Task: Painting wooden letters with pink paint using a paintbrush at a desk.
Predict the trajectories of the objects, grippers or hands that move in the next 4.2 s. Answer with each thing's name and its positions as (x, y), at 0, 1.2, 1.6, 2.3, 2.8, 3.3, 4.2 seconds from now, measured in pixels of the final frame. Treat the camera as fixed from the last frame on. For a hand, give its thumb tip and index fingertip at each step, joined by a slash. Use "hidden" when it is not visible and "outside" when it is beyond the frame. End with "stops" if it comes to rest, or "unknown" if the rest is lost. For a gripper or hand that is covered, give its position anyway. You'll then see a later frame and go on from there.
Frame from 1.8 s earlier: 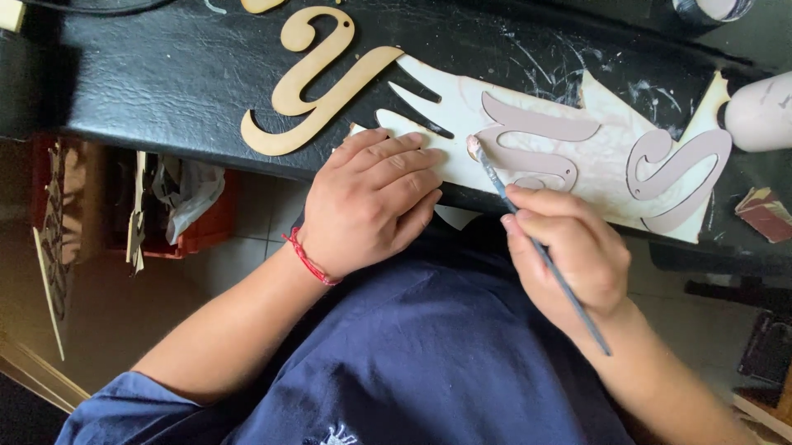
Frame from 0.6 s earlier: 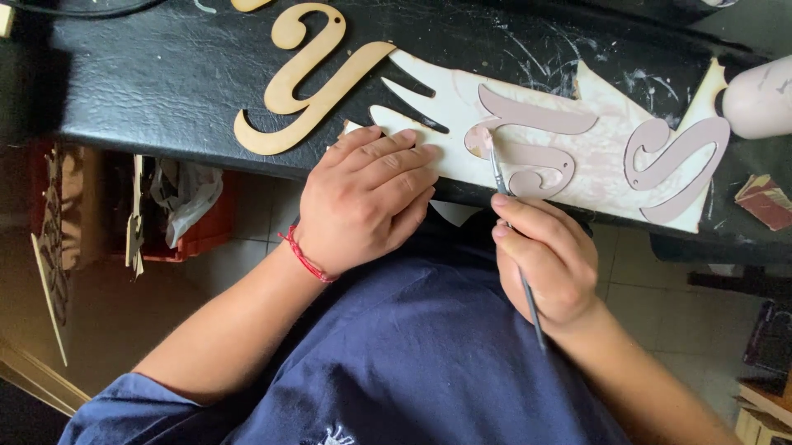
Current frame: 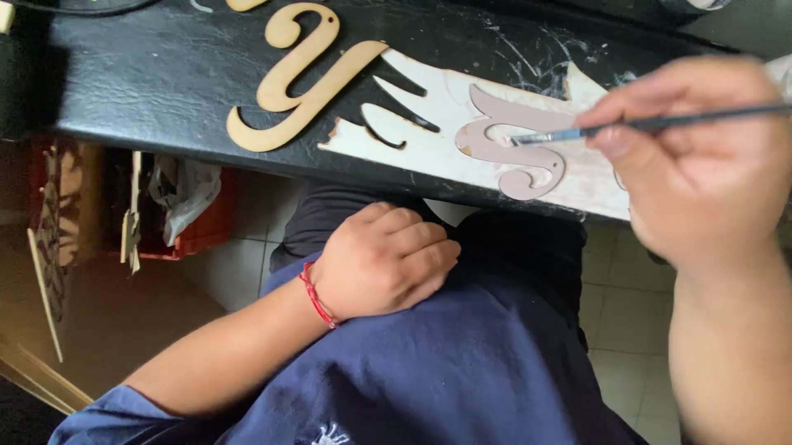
paintbrush with dark handle: (656, 125) (602, 101) (537, 43) (565, 109) (575, 125) (583, 128) (583, 108)
pink wooden letter U: (514, 138) (478, 149) (476, 150) (482, 158) (474, 161) (483, 156) (482, 154)
left hand: (455, 263)/(457, 246) (443, 246)/(458, 222) (444, 243)/(459, 221) (447, 218)/(464, 221) (439, 219)/(450, 228) (443, 215)/(463, 219) (446, 211)/(460, 226)
right hand: (592, 120)/(621, 106) (555, 103)/(592, 88) (479, 56)/(513, 48) (495, 113)/(523, 111) (519, 120)/(548, 118) (511, 128)/(538, 123) (514, 109)/(534, 108)

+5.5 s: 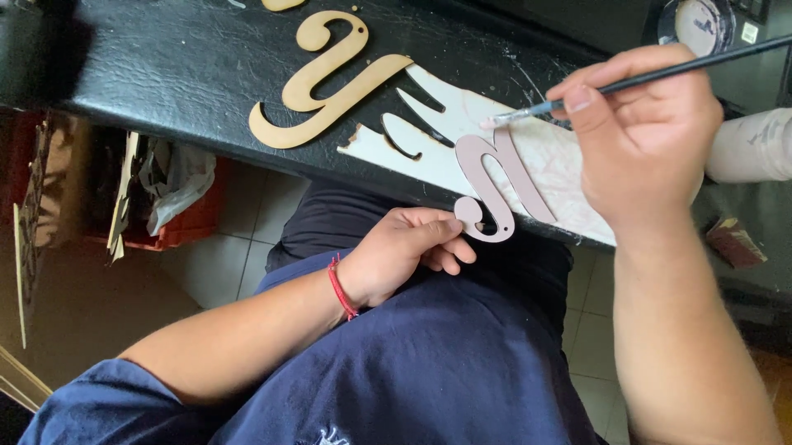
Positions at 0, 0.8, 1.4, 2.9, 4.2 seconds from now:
paintbrush with dark handle: (637, 80) (624, 145) (617, 180) (645, 121) (647, 206)
right hand: (568, 75)/(589, 83) (533, 145)/(546, 145) (537, 172)/(541, 180) (561, 134)/(578, 136) (581, 212)/(592, 211)

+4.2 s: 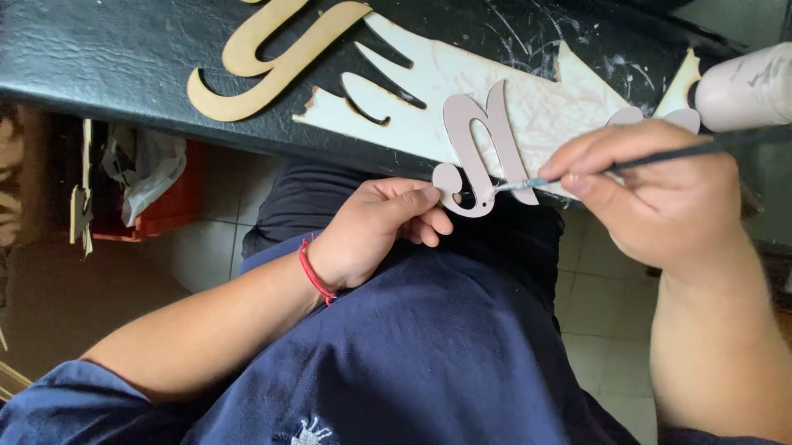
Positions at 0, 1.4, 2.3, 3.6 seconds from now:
paintbrush with dark handle: (637, 162) (589, 23) (581, 15) (629, 14)
right hand: (564, 174)/(576, 172) (525, 36)/(541, 45) (520, 31)/(542, 33) (564, 35)/(587, 30)

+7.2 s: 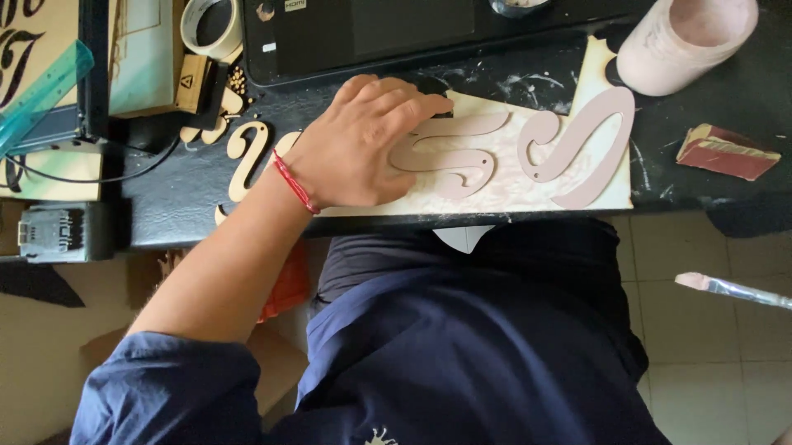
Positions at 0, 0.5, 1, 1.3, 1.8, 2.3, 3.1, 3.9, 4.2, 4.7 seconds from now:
paintbrush with dark handle: hidden hidden (770, 306) outside outside outside outside outside outside outside
pink wooden letter U: (452, 148) (424, 108) (449, 154) (437, 148) (453, 156) stops
left hand: (415, 177)/(445, 104) (374, 138)/(432, 55) (389, 181)/(425, 73) (401, 184)/(433, 92) (400, 159)/(417, 122) (467, 163)/(491, 153) (707, 87)/outside outside outside outside

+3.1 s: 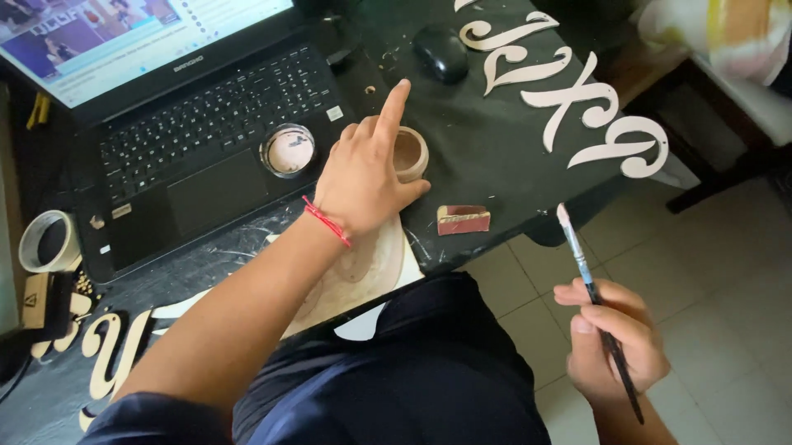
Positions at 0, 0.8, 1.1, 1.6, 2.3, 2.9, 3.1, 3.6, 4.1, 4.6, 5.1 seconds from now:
paintbrush with dark handle: (598, 309) (671, 292) (726, 280) (718, 250) (718, 246) (705, 260) (712, 252) (718, 248) (689, 281) (699, 310) hidden
pink wooden letter H: hidden outside outside outside outside (506, 7) (508, 2) outside (508, 0) (508, 0) hidden
black computer mouse: (439, 52) (439, 52) (439, 52) (439, 52) (439, 52) (439, 52) (439, 52) (439, 52) (439, 52) (421, 58) (385, 90)
left hand: (422, 189)/(402, 85) (469, 80)/(475, 45) (484, 12)/outside outside outside outside/(482, 3) outside outside (473, 75)/(475, 47) (449, 86)/(437, 58) unknown
right hand: (581, 316)/(587, 309) (651, 305)/(662, 301) (727, 330)/(721, 290) (718, 292)/(711, 261) (709, 288)/(713, 256) (704, 299)/(701, 266) (698, 288)/(709, 262) (716, 288)/(711, 255) (696, 302)/(672, 276) (695, 325)/(664, 306) unknown

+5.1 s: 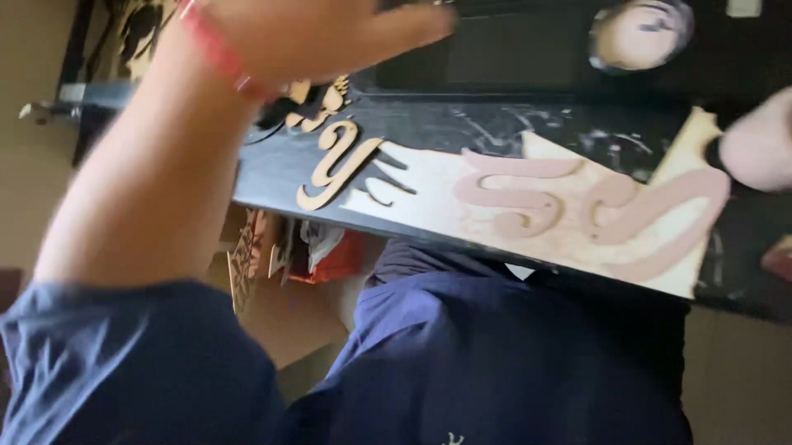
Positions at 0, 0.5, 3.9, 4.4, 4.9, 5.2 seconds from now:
pink oval script wooden letter: (656, 222) (656, 222) (616, 199) (616, 216) (635, 253) (648, 265)
black computer mouse: outside (739, 9) stops

